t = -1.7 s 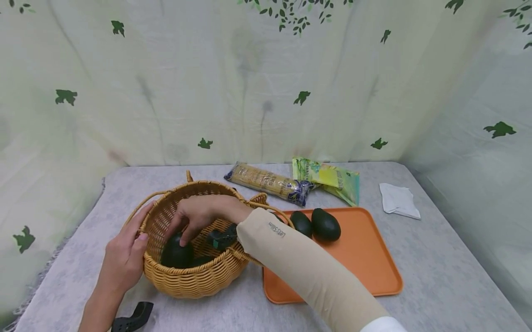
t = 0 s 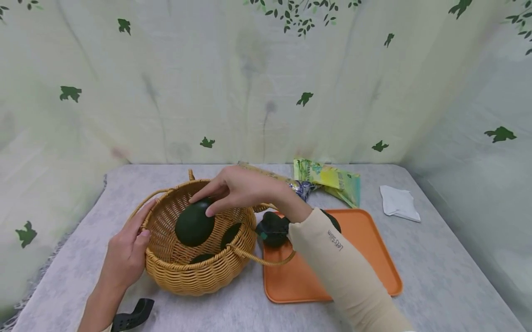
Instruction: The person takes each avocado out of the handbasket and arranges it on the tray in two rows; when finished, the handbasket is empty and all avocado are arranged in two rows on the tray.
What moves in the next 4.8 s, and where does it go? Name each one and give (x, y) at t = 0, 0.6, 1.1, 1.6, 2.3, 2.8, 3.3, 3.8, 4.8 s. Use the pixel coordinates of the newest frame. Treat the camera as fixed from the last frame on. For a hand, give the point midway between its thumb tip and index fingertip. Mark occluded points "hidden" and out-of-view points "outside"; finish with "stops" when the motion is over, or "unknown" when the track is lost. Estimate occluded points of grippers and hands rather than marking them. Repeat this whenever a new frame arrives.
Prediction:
dark green avocado: (194, 223) (213, 214) (235, 218) (258, 233) (283, 253) (295, 262) (306, 268) (303, 272) (278, 277)
right hand: (191, 210) (215, 199) (238, 203) (262, 216) (289, 236) (299, 245) (308, 250) (301, 255) (278, 258)

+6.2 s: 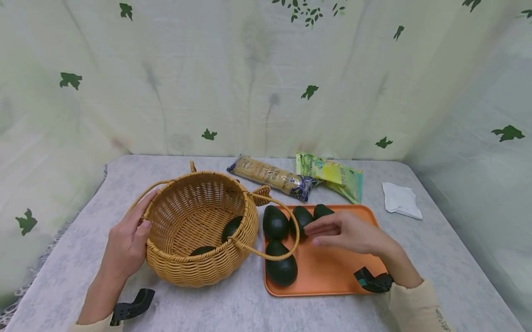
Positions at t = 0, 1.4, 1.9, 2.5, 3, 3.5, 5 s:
right hand: (302, 236) (236, 196) (206, 198) (189, 207) (181, 212) (178, 224) (186, 231)

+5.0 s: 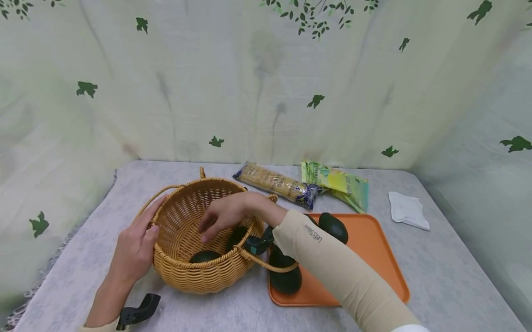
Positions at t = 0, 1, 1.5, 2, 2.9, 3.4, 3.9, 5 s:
dark green avocado: (205, 257) (204, 257) (204, 256) (205, 256) (206, 254) (206, 252) (204, 251) (199, 245)
right hand: (193, 236) (194, 247) (194, 251) (196, 249) (198, 248) (194, 250) (192, 251) (185, 239)

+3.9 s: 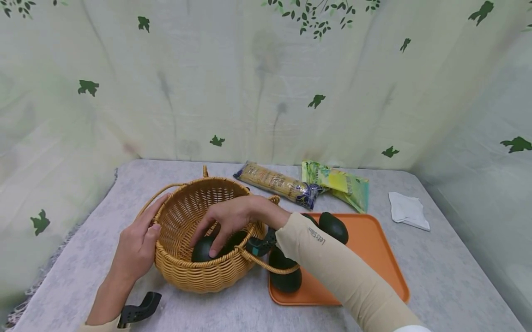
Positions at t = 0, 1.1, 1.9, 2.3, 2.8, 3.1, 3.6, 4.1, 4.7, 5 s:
dark green avocado: (205, 250) (200, 244) (205, 237) (210, 231) (221, 223) (232, 223) (258, 229) (280, 235) (300, 245) (312, 251)
right hand: (193, 250) (186, 238) (197, 225) (204, 219) (218, 211) (230, 210) (256, 215) (278, 222) (301, 233) (310, 239)

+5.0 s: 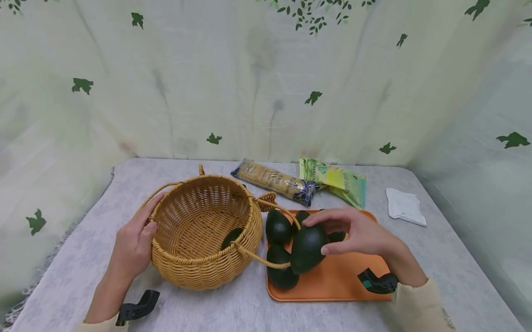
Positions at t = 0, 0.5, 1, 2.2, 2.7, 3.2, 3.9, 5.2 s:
dark green avocado: (308, 248) (320, 258) (317, 266) (311, 268) (311, 265) (314, 276) stops
right hand: (307, 236) (315, 247) (311, 259) (305, 255) (308, 251) (306, 236) (287, 217) (208, 206)

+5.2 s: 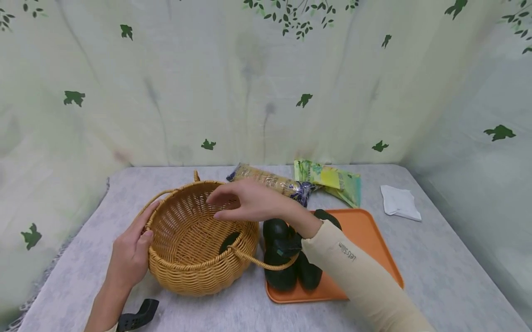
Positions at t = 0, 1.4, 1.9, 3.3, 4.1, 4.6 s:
dark green avocado: (229, 243) (229, 243) (229, 243) (229, 243) (209, 260) (206, 253)
right hand: (204, 211) (187, 235) (191, 243) (177, 255) (197, 261) (188, 246)

